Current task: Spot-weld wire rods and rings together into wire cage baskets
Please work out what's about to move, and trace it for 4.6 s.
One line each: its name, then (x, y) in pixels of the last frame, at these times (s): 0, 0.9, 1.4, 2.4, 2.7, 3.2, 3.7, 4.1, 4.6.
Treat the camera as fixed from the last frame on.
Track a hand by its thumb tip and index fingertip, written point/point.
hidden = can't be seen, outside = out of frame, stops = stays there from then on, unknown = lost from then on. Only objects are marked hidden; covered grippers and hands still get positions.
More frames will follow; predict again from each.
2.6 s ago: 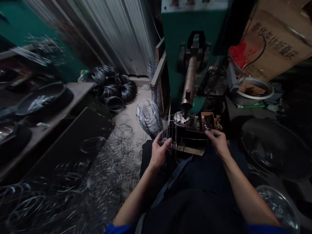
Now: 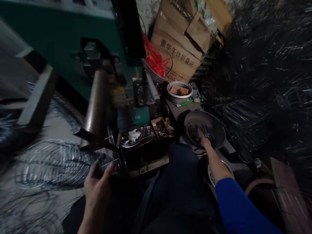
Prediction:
wire cage basket: (119, 155) (108, 171) (133, 164) (116, 165) (115, 163) (116, 161) (122, 157) (125, 159) (122, 153)
thin wire rod: hidden (209, 132) (160, 143) (122, 154) (121, 153) (121, 150) hidden hidden hidden
left hand: (115, 160)/(107, 156) (108, 185)/(92, 178) unknown
right hand: (198, 142)/(200, 139) (212, 131)/(214, 130) (174, 135)/(176, 137) (126, 150)/(138, 150) (127, 148)/(138, 149) (127, 145)/(138, 145) (146, 137)/(150, 138) (150, 143)/(154, 145) (148, 137)/(149, 138)

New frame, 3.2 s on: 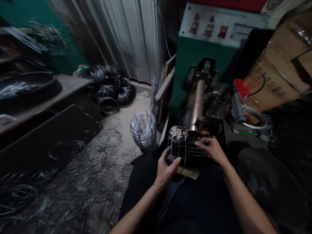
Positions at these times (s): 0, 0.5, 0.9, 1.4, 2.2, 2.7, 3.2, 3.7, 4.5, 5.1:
wire cage basket: (183, 150) (187, 149) (188, 152) (186, 146) (186, 144) (188, 173) (177, 196) (178, 179) (187, 154) (189, 153)
left hand: (180, 158)/(173, 147) (180, 158)/(173, 147) (179, 158)/(172, 149) (179, 151)/(173, 142) (180, 154)/(174, 144) (166, 195)/(166, 168) (160, 194)/(162, 179) (163, 183)/(166, 179) (172, 147)/(174, 146) (175, 145)/(175, 141)
right hand: (196, 143)/(201, 148) (212, 146)/(211, 149) (211, 154)/(210, 157) (209, 146)/(207, 147) (208, 144)/(205, 144) (219, 164)/(219, 175) (208, 182)/(206, 187) (207, 175)/(206, 173) (209, 147)/(213, 152) (212, 145)/(215, 149)

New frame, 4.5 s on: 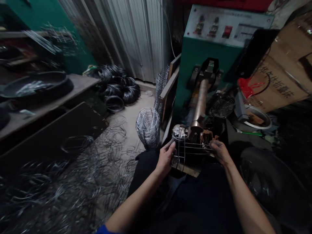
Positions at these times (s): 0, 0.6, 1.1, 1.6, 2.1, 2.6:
left hand: (176, 142)/(177, 141) (178, 141)/(178, 137) (179, 139)/(179, 135) (180, 138)/(180, 134) (180, 144)/(180, 141) (179, 141)/(179, 138)

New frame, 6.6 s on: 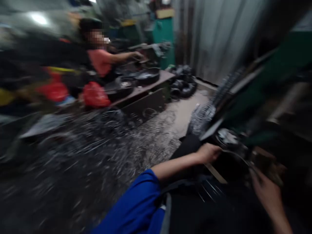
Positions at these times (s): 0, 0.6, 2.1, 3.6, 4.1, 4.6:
wire cage basket: (222, 177) (218, 181) (235, 170) hidden hidden (223, 181)
left hand: (218, 153)/(222, 153) (222, 151)/(224, 151) (234, 135)/(235, 136) unknown
right hand: (251, 168)/(245, 163) (246, 167)/(239, 161) (260, 148)/(254, 141) unknown

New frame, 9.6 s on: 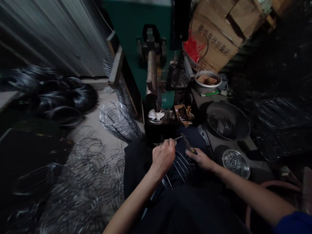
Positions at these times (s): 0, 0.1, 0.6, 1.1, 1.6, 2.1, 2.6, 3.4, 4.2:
wire cage basket: (176, 164) (178, 165) (171, 157) (174, 153) (165, 159) (172, 158) (172, 158) (169, 149) (169, 144)
small metal pliers: (189, 146) (194, 146) (217, 142) (216, 141) (215, 140) (215, 140) (215, 140) hidden hidden
left hand: (171, 143)/(170, 145) (173, 144)/(173, 144) (167, 137)/(164, 138) (164, 130)/(163, 130) (153, 130)/(154, 135) (156, 140)/(158, 139) (158, 139)/(159, 140) (150, 120)/(150, 122) (149, 117)/(149, 118)
right hand: (186, 152)/(191, 157) (192, 150)/(195, 157) (212, 141)/(210, 144) (206, 132)/(208, 129) (174, 129)/(171, 129) (175, 135)/(171, 133) (175, 135)/(174, 135) (168, 116)/(166, 118) (166, 112)/(165, 114)

